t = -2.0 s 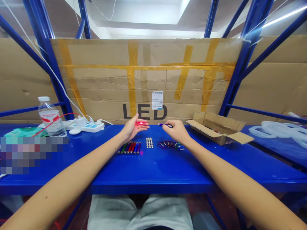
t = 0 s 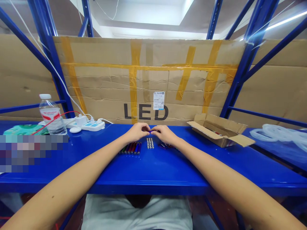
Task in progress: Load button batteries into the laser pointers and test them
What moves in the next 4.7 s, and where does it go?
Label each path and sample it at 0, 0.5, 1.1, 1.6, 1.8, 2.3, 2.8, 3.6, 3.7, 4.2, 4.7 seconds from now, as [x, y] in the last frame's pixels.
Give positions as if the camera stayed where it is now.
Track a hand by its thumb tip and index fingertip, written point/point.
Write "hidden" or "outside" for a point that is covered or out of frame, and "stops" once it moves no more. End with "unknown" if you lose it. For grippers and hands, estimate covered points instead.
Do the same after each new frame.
blue laser pointer: [151, 130] [150, 134] [150, 137] [150, 136] [150, 136] [150, 137] [150, 137] [152, 137] stops
blue laser pointer: [140, 148] [140, 148] [140, 148] [140, 148] [140, 148] [140, 148] [140, 148] [140, 148] [139, 148] [150, 154] [163, 160]
left hand: [149, 134]/[150, 132] [143, 135]/[147, 135] [145, 136]/[147, 136] [144, 137]/[149, 133] [144, 136]/[148, 134] [145, 135]/[148, 134] [144, 134]/[146, 133] [142, 141]/[140, 140] [142, 140]/[140, 140] [142, 140]/[140, 139] [143, 135]/[145, 137]
right hand: [152, 132]/[149, 133] [154, 135]/[153, 135] [154, 136]/[154, 137] [155, 136]/[154, 138] [155, 136]/[154, 138] [155, 136]/[154, 137] [155, 136]/[154, 135] [146, 148]/[138, 149] [145, 148]/[137, 149] [142, 161]/[146, 162] [165, 164]/[161, 158]

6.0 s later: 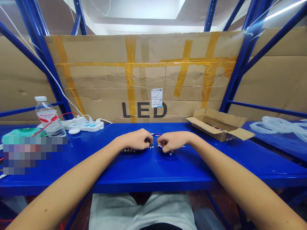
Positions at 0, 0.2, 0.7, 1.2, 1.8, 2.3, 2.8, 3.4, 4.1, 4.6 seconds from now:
blue laser pointer: [164, 148] [162, 145] [162, 147] [158, 144] [159, 138] [160, 130] stops
silver button battery: hidden hidden [148, 144] [153, 135] hidden hidden hidden hidden hidden hidden
silver button battery: [151, 147] [151, 147] [151, 147] [151, 147] [151, 147] [151, 147] [151, 147] [154, 132] hidden hidden
left hand: [146, 144]/[152, 148] [146, 147]/[149, 149] [144, 149]/[146, 149] [150, 139]/[151, 140] [155, 133]/[157, 133] [153, 131]/[155, 130] [148, 147]/[150, 148] [153, 134]/[153, 135] [153, 132]/[155, 133] [150, 147]/[152, 149]
right hand: [166, 152]/[164, 150] [164, 148]/[161, 146] [164, 153]/[164, 150] [161, 146]/[160, 147] [158, 138]/[151, 137] [161, 133]/[157, 133] [161, 135]/[157, 135] stops

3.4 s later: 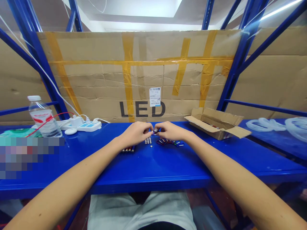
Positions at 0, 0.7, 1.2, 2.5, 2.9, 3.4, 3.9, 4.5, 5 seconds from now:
left hand: [151, 134]/[152, 134] [152, 131]/[154, 132] [149, 146]/[151, 148] [152, 130]/[153, 132] [146, 127]/[148, 128] [139, 139]/[140, 140] [148, 127]/[149, 127] stops
right hand: [158, 134]/[156, 135] [157, 134]/[156, 134] [158, 134]/[156, 135] [153, 136]/[151, 135] [152, 134]/[151, 132] [151, 135]/[150, 134] [151, 134]/[149, 134] [151, 131]/[150, 129] [152, 128]/[151, 129]

